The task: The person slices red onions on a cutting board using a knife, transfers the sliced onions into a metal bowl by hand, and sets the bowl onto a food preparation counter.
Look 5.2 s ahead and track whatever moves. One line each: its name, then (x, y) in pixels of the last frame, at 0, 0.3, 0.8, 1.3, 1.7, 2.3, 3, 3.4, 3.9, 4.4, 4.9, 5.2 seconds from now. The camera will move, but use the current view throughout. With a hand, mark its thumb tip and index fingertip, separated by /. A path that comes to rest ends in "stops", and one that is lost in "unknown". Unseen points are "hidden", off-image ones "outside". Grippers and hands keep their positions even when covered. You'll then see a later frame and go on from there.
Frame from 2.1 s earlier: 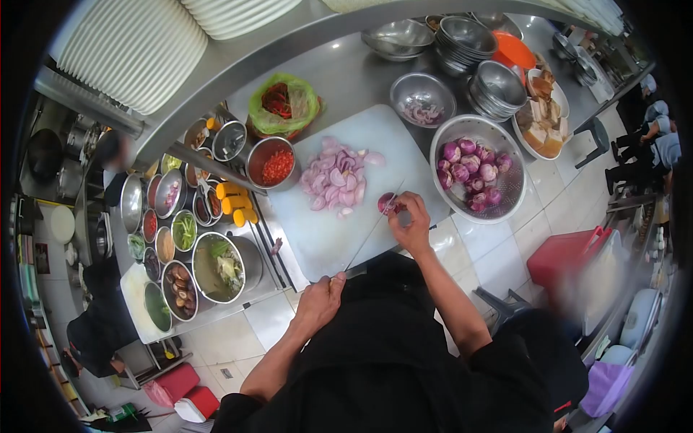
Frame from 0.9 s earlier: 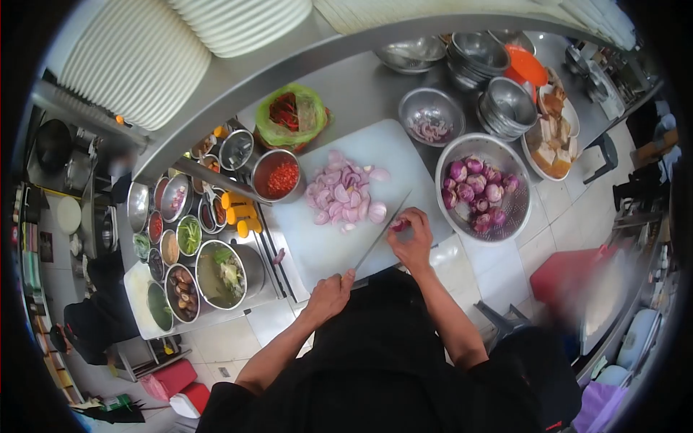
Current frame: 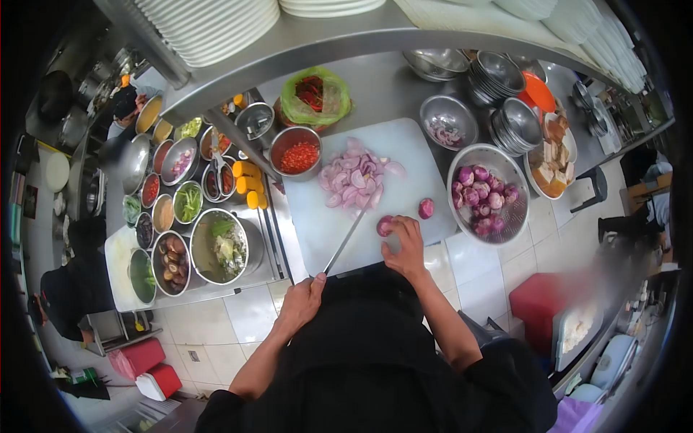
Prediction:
kitchen knife with yellow handle: (342, 246) (353, 248) (348, 254) (351, 255) (355, 250) (358, 247) (360, 244) (364, 243) (369, 236) (371, 231) (369, 241) (368, 238)
left hand: (321, 270)/(315, 291) (328, 273)/(318, 290) (325, 282)/(310, 295) (326, 280)/(313, 293) (329, 277)/(315, 292) (333, 276)/(318, 291) (340, 271)/(325, 284) (341, 270)/(326, 286) (346, 263)/(332, 281) stops
right hand: (389, 235)/(390, 223) (388, 229)/(390, 218) (388, 222)/(389, 212) (392, 219)/(392, 213) (391, 221)/(392, 214) stops

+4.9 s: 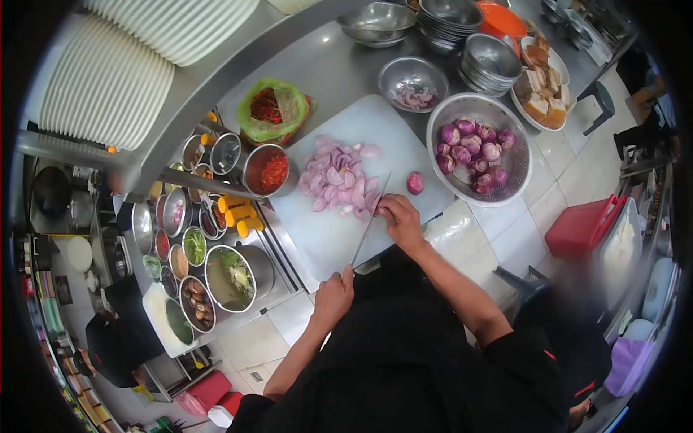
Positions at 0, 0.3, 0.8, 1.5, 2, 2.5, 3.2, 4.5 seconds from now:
kitchen knife with yellow handle: (365, 234) (363, 232) (355, 232) (358, 234) (355, 243) (344, 231) (298, 244) (358, 232)
peeled red onion: (415, 182) (415, 182) (415, 182) (415, 182) (415, 182) (415, 182) (415, 182) (389, 203)
left hand: (348, 266)/(341, 283) (345, 263)/(339, 282) (337, 262)/(335, 280) (339, 263)/(338, 283) (333, 278)/(331, 297) (328, 265)/(322, 284) (298, 269)/(282, 282) (337, 261)/(337, 283)
right hand: (385, 208)/(382, 203) (385, 210)/(382, 201) (383, 209)/(380, 199) (383, 200)/(380, 191) (383, 201)/(379, 197) (379, 202)/(375, 195) (314, 245)/(300, 223) (391, 209)/(389, 192)

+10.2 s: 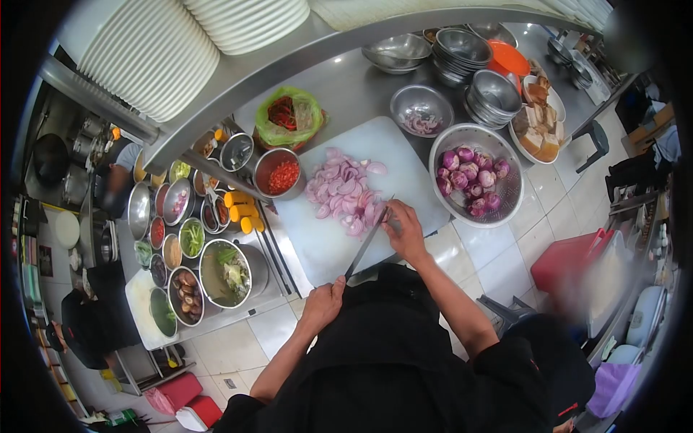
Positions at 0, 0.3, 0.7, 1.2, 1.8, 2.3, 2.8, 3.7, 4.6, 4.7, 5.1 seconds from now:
kitchen knife with yellow handle: (364, 247) (357, 240) (363, 238) (361, 243) (363, 252) (363, 242) (316, 235) (346, 244) (355, 231) stops
peeled dark red onion: hidden hidden hidden hidden hidden hidden hidden hidden (485, 146) (450, 170) (396, 212)
left hand: (341, 274)/(334, 295) (337, 266)/(330, 287) (342, 265)/(336, 286) (341, 271)/(334, 291) (341, 281)/(334, 302) (343, 271)/(333, 289) (312, 262)/(291, 275) (321, 274)/(316, 299) (333, 254)/(333, 281) (334, 255)/(334, 281) (338, 263)/(337, 287)
right hand: (385, 223)/(388, 203) (387, 221)/(387, 208) (388, 220)/(390, 207) (397, 218)/(389, 212) (393, 214)/(391, 210) (390, 215)/(388, 208) (347, 218)/(345, 199) (467, 174)/(469, 151) (486, 141)/(483, 130) (447, 166)/(444, 153) (396, 214)/(399, 195)

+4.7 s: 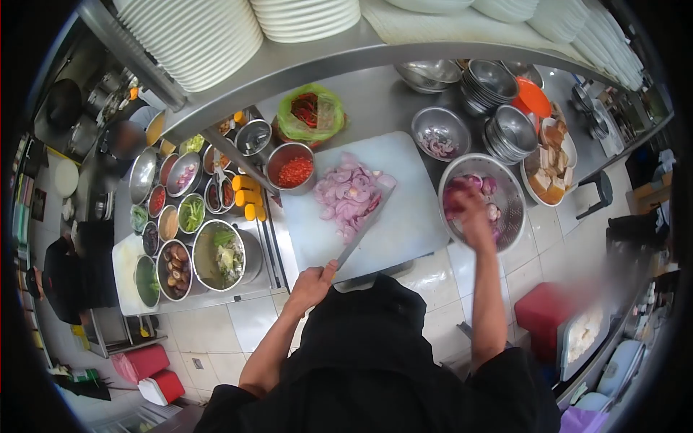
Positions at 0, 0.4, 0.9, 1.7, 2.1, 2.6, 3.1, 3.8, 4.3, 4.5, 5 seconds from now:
kitchen knife with yellow handle: (357, 239) (361, 241) (367, 244) (368, 258) (380, 245) (377, 232) (361, 249) (351, 257) (357, 249) (349, 260) (352, 253)
peeled dark red onion: (459, 196) (399, 227) (402, 224) (402, 223) (403, 223) (417, 220) (416, 214) stops
left hand: (332, 258)/(326, 283) (334, 266)/(328, 289) (342, 269)/(330, 288) (340, 281)/(326, 299) (359, 266)/(344, 282) (352, 254)/(345, 274) (333, 271)/(324, 290) (329, 280)/(316, 295) (333, 272)/(320, 286) (326, 282)/(312, 298) (328, 277)/(314, 291)
right hand: (457, 192)/(456, 178) (398, 228)/(405, 211) (402, 234)/(411, 217) (403, 234)/(410, 217) (403, 233)/(410, 216) (411, 228)/(420, 206) (397, 239)/(403, 223) (388, 231)/(392, 217) stops

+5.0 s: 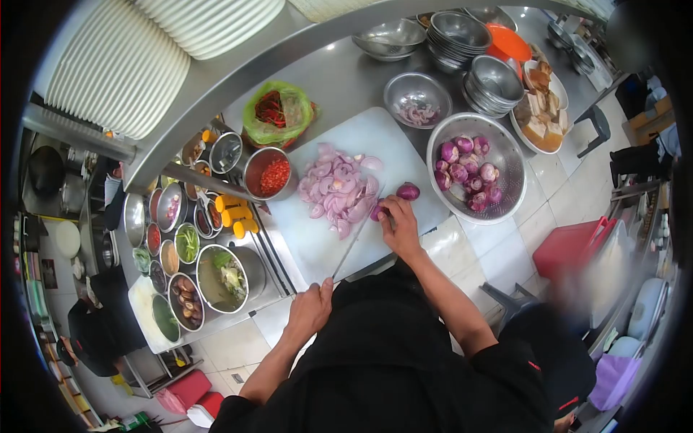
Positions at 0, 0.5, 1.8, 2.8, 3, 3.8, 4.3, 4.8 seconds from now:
kitchen knife with yellow handle: (350, 247) (355, 238) (357, 242) (362, 236) (363, 236) (358, 242) (365, 235) (362, 226)
left hand: (329, 278)/(320, 293) (335, 271)/(326, 287) (338, 275)/(329, 291) (341, 269)/(331, 286) (342, 269)/(331, 284) (339, 273)/(328, 289) (341, 267)/(333, 285) (342, 259)/(333, 277)

